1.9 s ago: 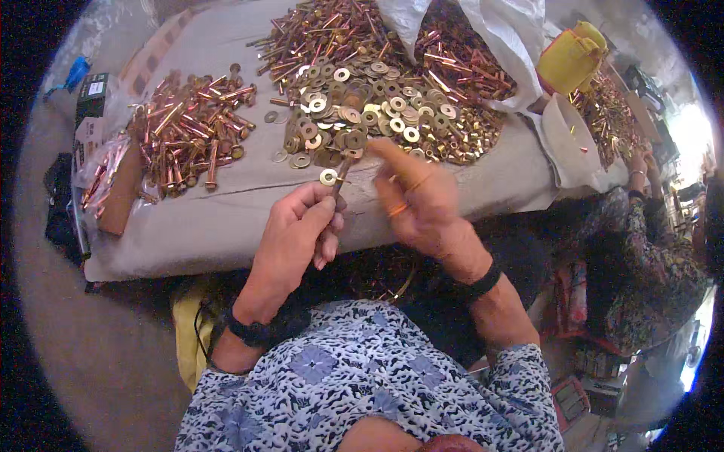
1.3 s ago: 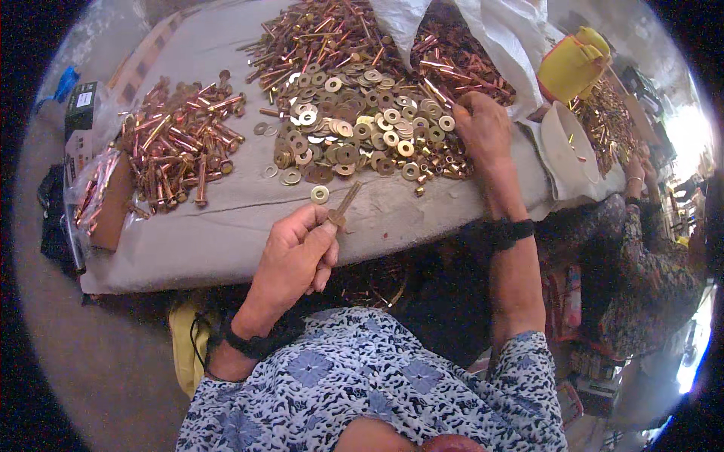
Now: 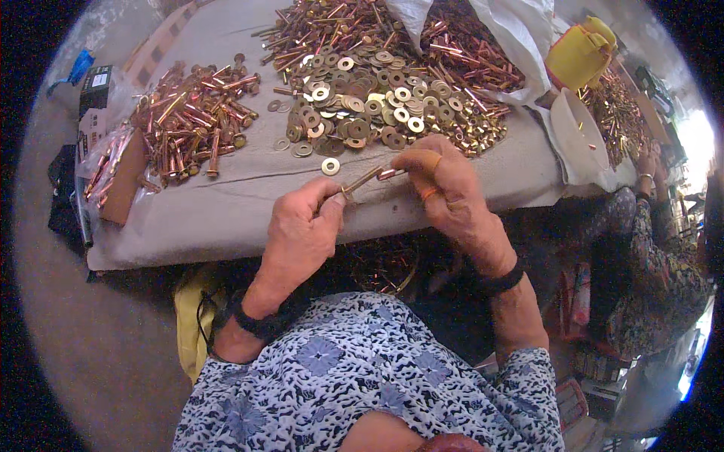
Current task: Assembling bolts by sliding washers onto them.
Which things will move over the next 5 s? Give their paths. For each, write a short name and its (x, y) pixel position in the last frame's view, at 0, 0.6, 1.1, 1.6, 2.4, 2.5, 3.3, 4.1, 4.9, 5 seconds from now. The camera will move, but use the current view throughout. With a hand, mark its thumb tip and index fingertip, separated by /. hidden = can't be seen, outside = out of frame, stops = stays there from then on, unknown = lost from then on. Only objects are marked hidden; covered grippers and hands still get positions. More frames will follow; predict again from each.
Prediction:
brass bolt: (362, 181) (369, 191) (369, 209) (379, 207) (373, 196) (373, 197) (372, 200) (374, 205) (382, 209) (384, 211)
brass washer: (346, 193) (350, 199) (352, 207) hidden hidden hidden hidden hidden hidden hidden
copper-colored sleeve: (391, 173) (400, 180) (374, 209) (380, 207) (373, 196) (373, 197) (372, 200) (375, 205) (383, 209) (385, 211)
small brass nut: hidden hidden hidden (433, 161) (395, 188) (395, 188) (394, 193) (396, 199) (403, 204) (410, 204)
left hand: (339, 201)/(341, 207) (343, 209)/(342, 209) (356, 211)/(361, 205) (359, 216)/(358, 217) (353, 209)/(357, 209) (353, 209)/(356, 208) (352, 212)/(349, 203) (357, 215)/(360, 215) (364, 219)/(368, 218) (366, 221)/(369, 220)
right hand: (418, 171)/(402, 164) (428, 176)/(412, 167) (391, 203)/(382, 190) (426, 170)/(437, 170) (401, 195)/(395, 181) (401, 194)/(395, 181) (400, 196)/(397, 183) (402, 196)/(404, 192) (407, 201)/(409, 199) (410, 200)/(412, 199)

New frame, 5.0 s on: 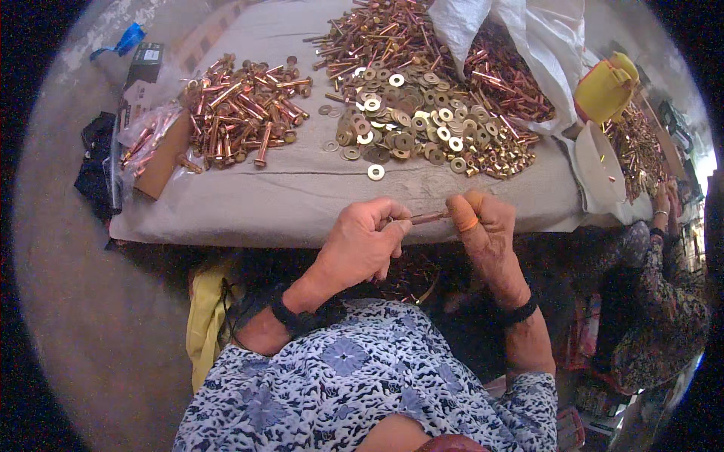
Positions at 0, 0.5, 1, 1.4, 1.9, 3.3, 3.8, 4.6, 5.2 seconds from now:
brass bolt: (424, 218) (423, 210) (422, 207) (398, 181) (422, 212) hidden hidden hidden hidden
copper-colored sleeve: (425, 218) (423, 210) (422, 207) (398, 181) (422, 212) hidden hidden hidden hidden
small brass nut: (449, 214) (445, 206) (440, 200) (412, 171) (440, 205) hidden hidden hidden hidden
brass bolt: (336, 97) (336, 97) (336, 97) (336, 97) (336, 97) (335, 99) (350, 97) (396, 176) (406, 196)
brass washer: (376, 172) (376, 172) (376, 172) (376, 172) (376, 172) (376, 172) (389, 168) (413, 161) (421, 165)
left hand: (407, 226)/(408, 226) (404, 220)/(406, 221) (406, 216)/(408, 218) (387, 195)/(391, 198) (407, 221)/(408, 224) (323, 94)/(324, 87) (339, 84)/(335, 81) (389, 180)/(390, 171) (406, 192)/(412, 206)
right hand: (450, 210)/(451, 210) (453, 204)/(454, 198) (472, 183)/(458, 160) (463, 199)/(460, 181) (453, 195)/(458, 210) (428, 202)/(442, 206) (385, 178)/(392, 169) (420, 163)/(422, 159) (425, 176)/(427, 161)

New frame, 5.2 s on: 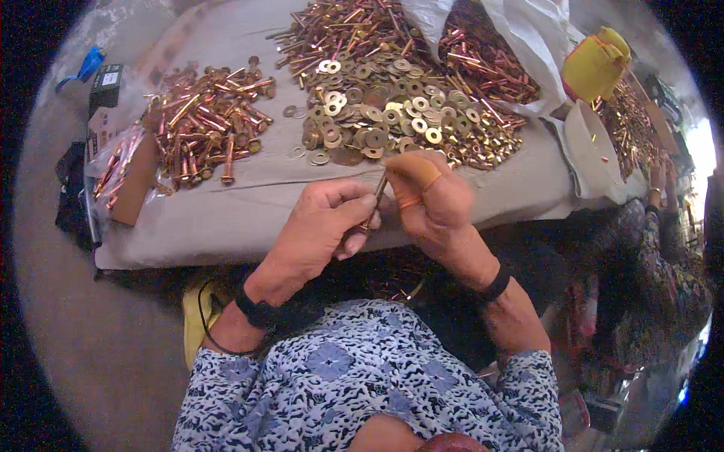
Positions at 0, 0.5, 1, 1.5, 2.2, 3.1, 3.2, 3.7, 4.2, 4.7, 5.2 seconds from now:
brass bolt: (377, 195) (382, 190) (392, 178) (384, 180) (414, 198) (408, 201) (407, 200) (398, 202) (386, 192) (393, 191) (394, 204)
brass washer: (386, 169) (383, 192) (384, 194) (374, 193) (400, 211) (392, 212) (391, 211) (384, 212) hidden hidden hidden
copper-colored sleeve: hidden hidden (495, 111) (444, 144) (449, 173) (445, 187) (447, 188) (403, 201) (382, 193) (390, 193) (392, 206)
small brass nut: hidden hidden hidden hidden hidden hidden hidden hidden (405, 152) (413, 178) (416, 198)
left hand: (373, 198)/(381, 210) (377, 195)/(388, 202) (376, 195)/(385, 202) (368, 197)/(374, 205) (393, 214)/(397, 224) (386, 215)/(387, 224) (385, 214)/(387, 223) (384, 214)/(390, 216) (368, 204)/(372, 216) (374, 207)/(377, 218) (374, 218)/(372, 222)
right hand: (393, 178)/(393, 163) (399, 198)/(396, 182) (499, 118)/(500, 109) (457, 157)/(461, 143) (445, 186)/(458, 153) (457, 194)/(456, 173) (456, 194)/(455, 174) (416, 179)/(414, 182) (410, 159)/(414, 146) (418, 190)/(417, 172) (418, 206)/(424, 192)

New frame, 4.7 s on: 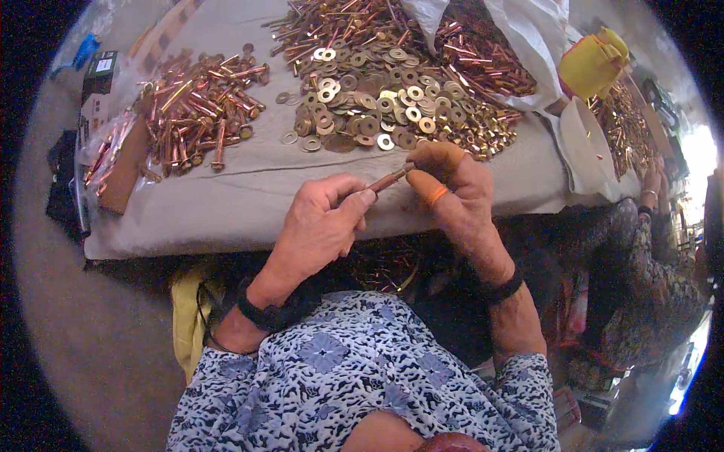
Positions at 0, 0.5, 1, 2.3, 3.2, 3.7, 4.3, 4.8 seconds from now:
brass bolt: (388, 180) (389, 194) (394, 205) (395, 179) (386, 195) (182, 30) hidden hidden
copper-colored sleeve: (386, 181) (388, 195) (394, 205) (395, 179) (386, 195) (182, 30) hidden hidden
small brass nut: (409, 166) (412, 187) (414, 199) (414, 171) (400, 190) (197, 26) hidden hidden
left hand: (370, 195)/(372, 206) (369, 206)/(366, 211) (377, 215)/(377, 225) (378, 190)/(381, 202) (370, 202)/(378, 204) (189, 38)/(182, 25) (288, 64)/(285, 60) (291, 59)/(287, 55)
right hand: (414, 178)/(413, 160) (414, 195)/(420, 180) (419, 203)/(423, 197) (472, 169)/(438, 127) (410, 201)/(409, 186) (399, 207)/(410, 213) (393, 219)/(401, 215) (393, 224)/(396, 212)

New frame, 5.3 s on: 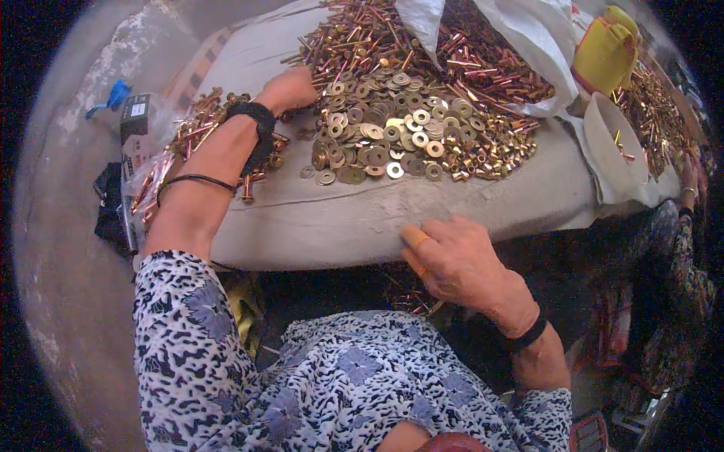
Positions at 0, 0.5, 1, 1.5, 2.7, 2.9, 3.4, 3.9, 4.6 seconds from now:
bunch of brass bolts: (317, 81) (323, 64) (384, 145) (411, 194) (396, 202) (402, 207) (363, 193) (361, 200) (376, 207)
left hand: (307, 92)/(304, 89) (312, 86)/(307, 93) (389, 148)/(393, 166) (419, 210)/(414, 225) (402, 213)/(415, 214) (410, 224)/(412, 234) (373, 195)/(389, 196) (369, 212)/(376, 212) (383, 218)/(386, 225)
right hand: (414, 253)/(412, 237) (414, 252)/(414, 237) (452, 186)/(453, 160) (426, 188)/(431, 159) (434, 206)/(438, 196) (413, 212)/(419, 211) (451, 194)/(451, 176) (412, 178)/(414, 169) (414, 200)/(411, 184)

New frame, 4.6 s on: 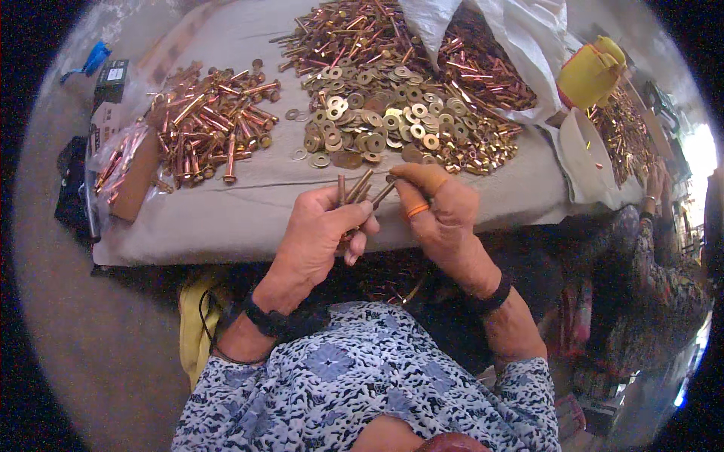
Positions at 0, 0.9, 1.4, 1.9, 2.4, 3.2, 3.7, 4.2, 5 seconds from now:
bunch of brass bolts: (361, 192) (349, 179) (350, 180) (357, 188) (374, 207) (370, 193) (374, 198) (372, 204) (380, 202)
brass washer: (391, 177) (369, 185) (369, 189) (372, 195) hidden hidden hidden hidden hidden
copper-colored sleeve: hidden (457, 96) (458, 121) (424, 178) (396, 209) (392, 194) (396, 201) (394, 211) (400, 204)
small brass nut: hidden hidden hidden hidden hidden (447, 153) (431, 175) (411, 203) (419, 197)
left hand: (368, 204)/(369, 211) (360, 187)/(366, 184) (362, 192)/(365, 196) (366, 201)/(367, 209) (388, 218)/(390, 217) (376, 204)/(373, 214) (381, 209)/(377, 218) (381, 218)/(377, 227) (380, 213)/(373, 219)
right hand: (401, 187)/(399, 171) (468, 102)/(479, 107) (483, 133)/(480, 123) (445, 179)/(441, 165) (410, 211)/(407, 207) (454, 160)/(458, 150) (435, 179)/(439, 168) (422, 210)/(419, 195) (426, 194)/(424, 194)

